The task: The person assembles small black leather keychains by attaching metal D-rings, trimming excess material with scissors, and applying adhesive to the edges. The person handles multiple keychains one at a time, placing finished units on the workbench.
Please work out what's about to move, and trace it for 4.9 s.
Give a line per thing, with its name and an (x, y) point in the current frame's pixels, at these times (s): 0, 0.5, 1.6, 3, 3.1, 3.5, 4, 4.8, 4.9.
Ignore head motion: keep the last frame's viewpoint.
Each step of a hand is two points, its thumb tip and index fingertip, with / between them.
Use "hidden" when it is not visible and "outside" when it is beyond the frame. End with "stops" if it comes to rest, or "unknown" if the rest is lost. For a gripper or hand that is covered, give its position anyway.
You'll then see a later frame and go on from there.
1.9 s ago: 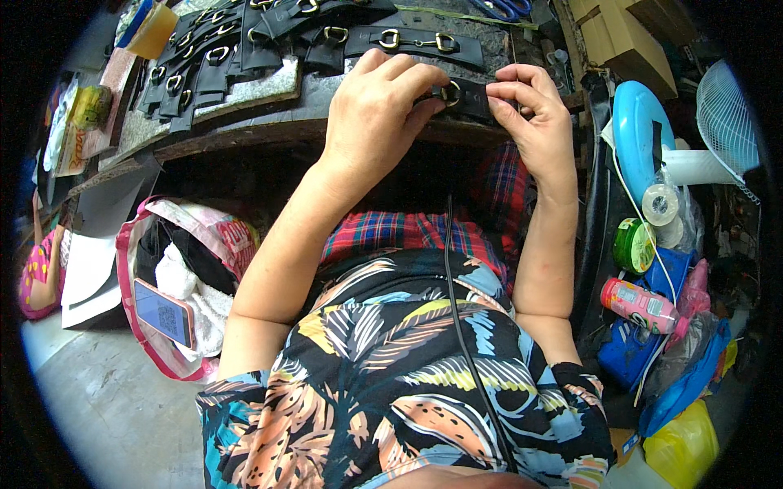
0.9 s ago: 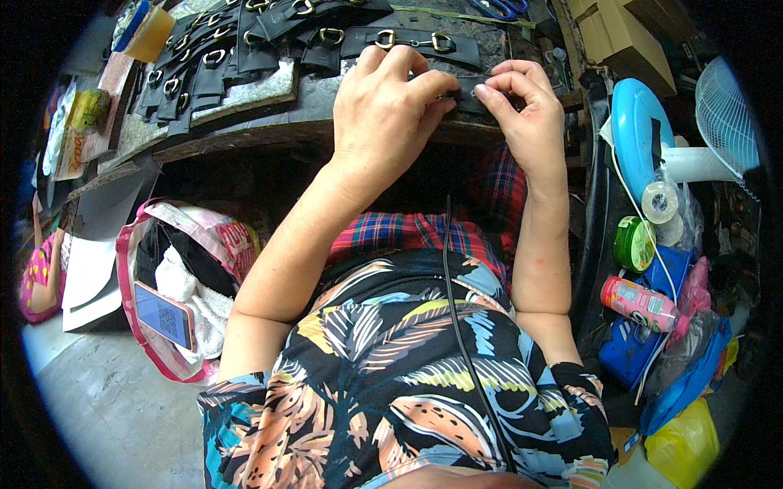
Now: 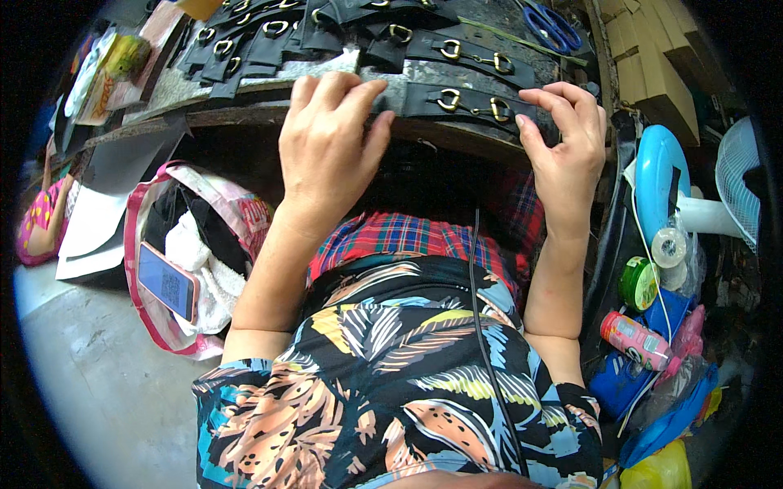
black leather strap with gold horsebit buckle: (472, 106) (440, 100) (451, 100) (476, 104) (499, 107) stops
left hand: (384, 113)/(381, 86) (409, 105)/(414, 84) (413, 113)/(424, 97) (442, 105)/(455, 80) (489, 119)/(507, 95) (494, 118)/(496, 105) (495, 119)/(499, 97) stops
right hand: (527, 117)/(528, 93) (460, 111)/(456, 97) (468, 108)/(464, 95) (528, 106)/(535, 97) (528, 106)/(534, 95) (537, 123)/(540, 109) (522, 116)/(527, 104) (544, 134)/(546, 122) (537, 138)/(535, 121)

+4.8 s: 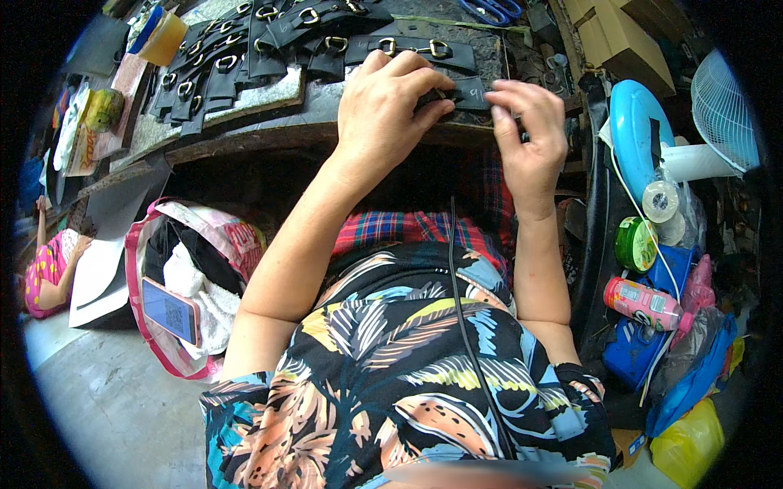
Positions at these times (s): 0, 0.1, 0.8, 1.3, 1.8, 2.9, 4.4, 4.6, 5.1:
black leather strap with gold horsebit buckle: (448, 94) (448, 94) (446, 93) (437, 94) (420, 99) (413, 95) (415, 75) stops
yellow-green glue jar: (104, 109) (104, 109) (104, 109) (104, 109) (104, 109) (95, 110) outside stops
yellow jar lid: (93, 106) (93, 106) (93, 106) (93, 106) (93, 106) (72, 121) hidden hidden hidden
left hand: (446, 106)/(446, 85) (446, 106)/(446, 85) (446, 106)/(447, 80) (436, 94)/(441, 56) (366, 90)/(374, 75) (83, 96)/(65, 115) outside outside outside
right hand: (497, 108)/(495, 96) (490, 114)/(484, 97) (482, 93)/(483, 84) (505, 87)/(500, 78) (477, 91)/(475, 59) (441, 126)/(441, 73) (409, 14)/outside (397, 4)/outside (417, 12)/outside

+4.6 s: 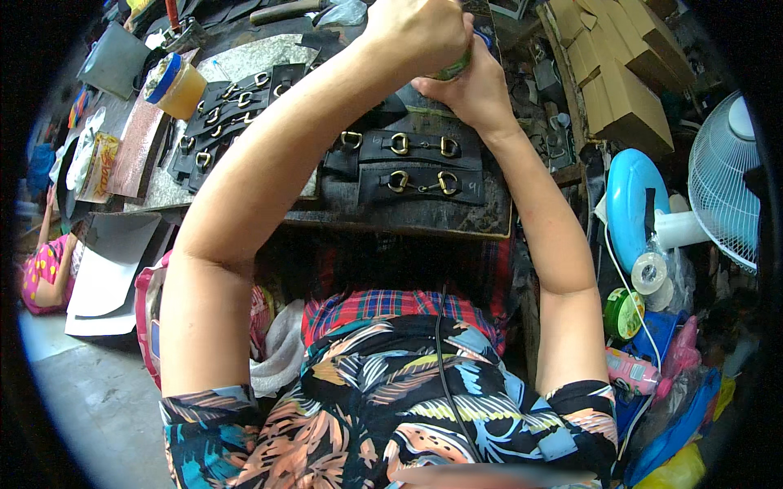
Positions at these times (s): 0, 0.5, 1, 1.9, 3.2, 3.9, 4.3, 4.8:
black leather strap with gold horsebit buckle: (422, 186) (422, 186) (422, 186) (422, 186) (472, 190) (473, 199) (467, 193) (476, 179)
yellow-green glue jar: (450, 66) (448, 58) (440, 64) (442, 71) (443, 86) stops
left hand: (465, 34)/(439, 23) outside/(417, 16) (442, 9)/(438, 12) (436, 149)/(437, 119) (446, 198)/(462, 189) (452, 198)/(485, 178) (455, 195)/(472, 172) (469, 182)/(471, 157)
right hand: (411, 86)/(447, 39) (429, 94)/(460, 29) (457, 78)/(462, 42) (470, 92)/(483, 60) (512, 205)/(500, 182) (516, 215)/(504, 184) (489, 214)/(483, 182) (541, 194)/(520, 151)

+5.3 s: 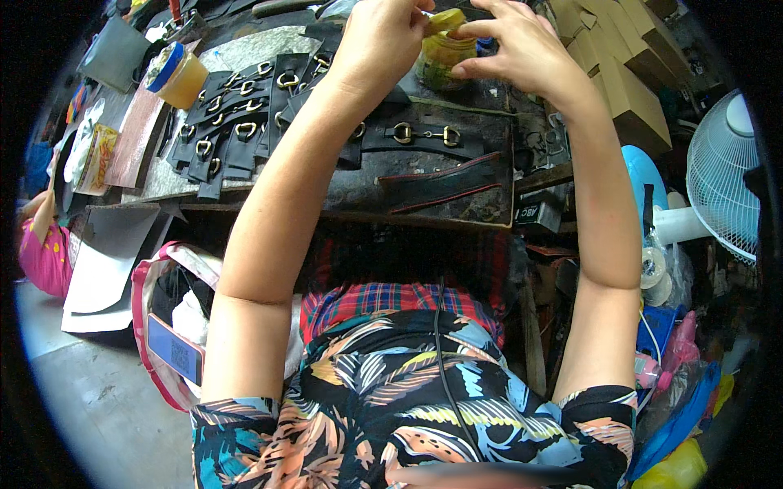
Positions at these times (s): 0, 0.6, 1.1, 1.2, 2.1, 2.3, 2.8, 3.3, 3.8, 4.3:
black leather strap with gold horsebit buckle: (440, 185) (444, 180) (455, 175) (458, 177) (459, 172) (461, 171) (453, 180) (456, 181) (447, 140) (480, 87)
yellow-green glue jar: (445, 60) (442, 75) (442, 75) (442, 75) (442, 75) (442, 75) (442, 75) (444, 56) (378, 35) (378, 35)
yellow jar lid: (444, 22) hidden hidden hidden hidden hidden hidden (439, 22) (365, 1) (365, 1)
blue-handled scissors: (486, 45) (486, 45) (486, 45) (486, 45) (486, 45) (486, 45) (486, 45) (486, 45) (486, 45) (454, 33)
left hand: (423, 15)/(422, 7) (376, 194)/(382, 173) (430, 209)/(428, 192) (437, 205)/(434, 181) (428, 191)/(430, 159) (425, 191)/(431, 160) (407, 189)/(413, 158) (402, 187)/(416, 170) (413, 123)/(435, 106) (449, 103)/(439, 77)
right hand: (462, 65)/(466, 29) (471, 96)/(485, 63) (447, 217)/(466, 156) (458, 207)/(474, 157) (464, 216)/(450, 191) (466, 219)/(441, 198) (494, 219)/(476, 208) (454, 85)/(500, 14) outside (470, 39)/outside

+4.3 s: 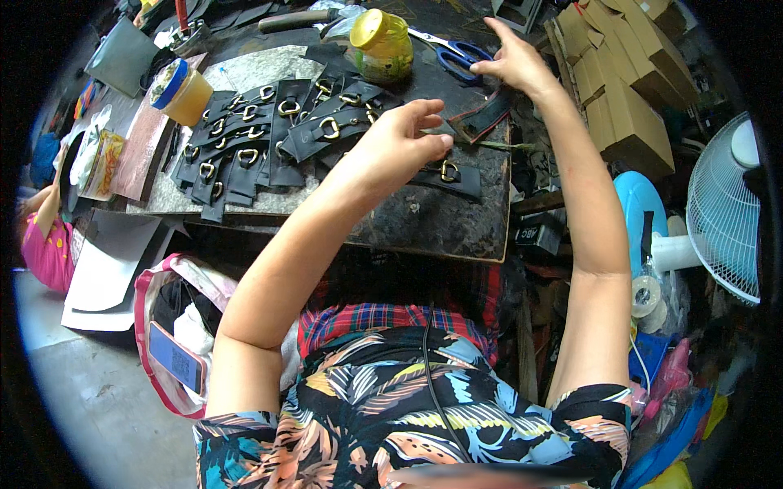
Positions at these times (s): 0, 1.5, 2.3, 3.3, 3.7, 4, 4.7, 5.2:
black leather strap with gold horsebit buckle: (440, 172) (457, 180) (461, 190) (454, 202) (464, 195) (461, 184) (434, 209) (421, 233)
blue-handled scissors: (459, 57) (435, 63) stops
left hand: (449, 135)/(441, 105) (437, 188)/(448, 168) (467, 179)/(462, 171) (469, 186)/(470, 184) (463, 189)/(457, 179) (456, 177)/(449, 168) (435, 168)/(447, 152) (434, 186)/(440, 189)
right hand: (475, 61)/(488, 18) (490, 152)/(489, 96) (527, 181)/(524, 148) (483, 214)/(488, 181) (505, 216)/(486, 185) (521, 233)/(494, 201) (479, 247)/(502, 170) (470, 192)/(492, 128)

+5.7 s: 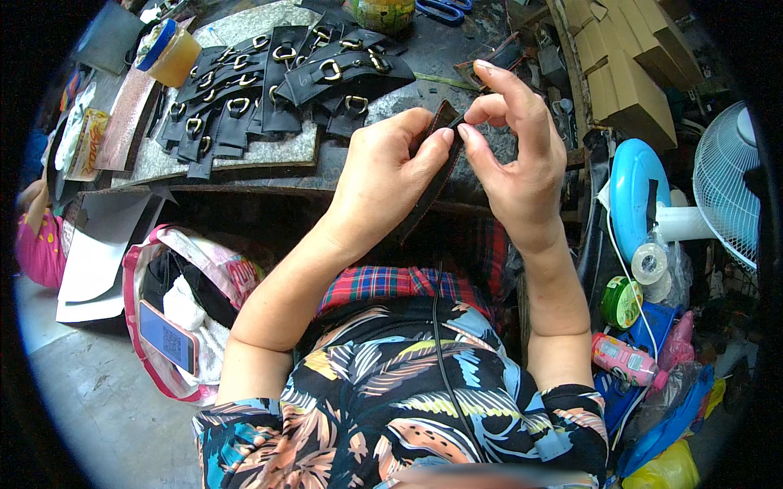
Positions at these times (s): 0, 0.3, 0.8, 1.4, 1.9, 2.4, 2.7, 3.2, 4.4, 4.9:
black leather strap with gold horsebit buckle: (432, 177) (432, 178) (430, 177) (434, 180) (429, 184) (429, 171) (450, 139) (456, 151) (444, 146) (444, 146)
left hand: (446, 134)/(438, 141) (447, 132)/(439, 141) (444, 131)/(449, 141) (448, 136)/(450, 147) (449, 135)/(449, 145) (450, 122)/(454, 135) (434, 102)/(440, 89) (392, 160)/(388, 113) (474, 214)/(476, 202) outside
right hand: (467, 128)/(478, 66) (464, 128)/(486, 62) (498, 144)/(491, 108) (487, 160)/(467, 133) (493, 158)/(465, 134) (523, 147)/(525, 107) (476, 178)/(507, 101) (505, 153)/(493, 88) (508, 121)/(509, 79) outside

